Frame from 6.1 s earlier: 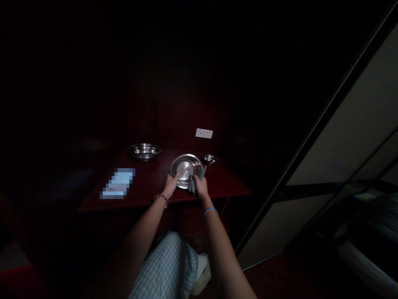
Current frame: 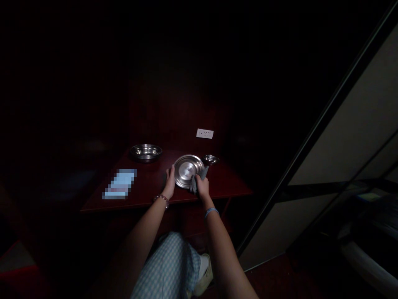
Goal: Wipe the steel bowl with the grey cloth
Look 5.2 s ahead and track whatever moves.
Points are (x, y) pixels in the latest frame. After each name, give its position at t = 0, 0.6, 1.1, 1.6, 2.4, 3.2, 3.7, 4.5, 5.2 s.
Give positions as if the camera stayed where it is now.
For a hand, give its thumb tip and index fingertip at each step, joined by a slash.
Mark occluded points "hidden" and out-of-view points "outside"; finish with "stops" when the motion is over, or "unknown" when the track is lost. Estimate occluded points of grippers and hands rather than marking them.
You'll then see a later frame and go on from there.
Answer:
left hand: (175, 165)/(175, 168) (182, 171)/(180, 169) (180, 172)/(178, 171) unknown

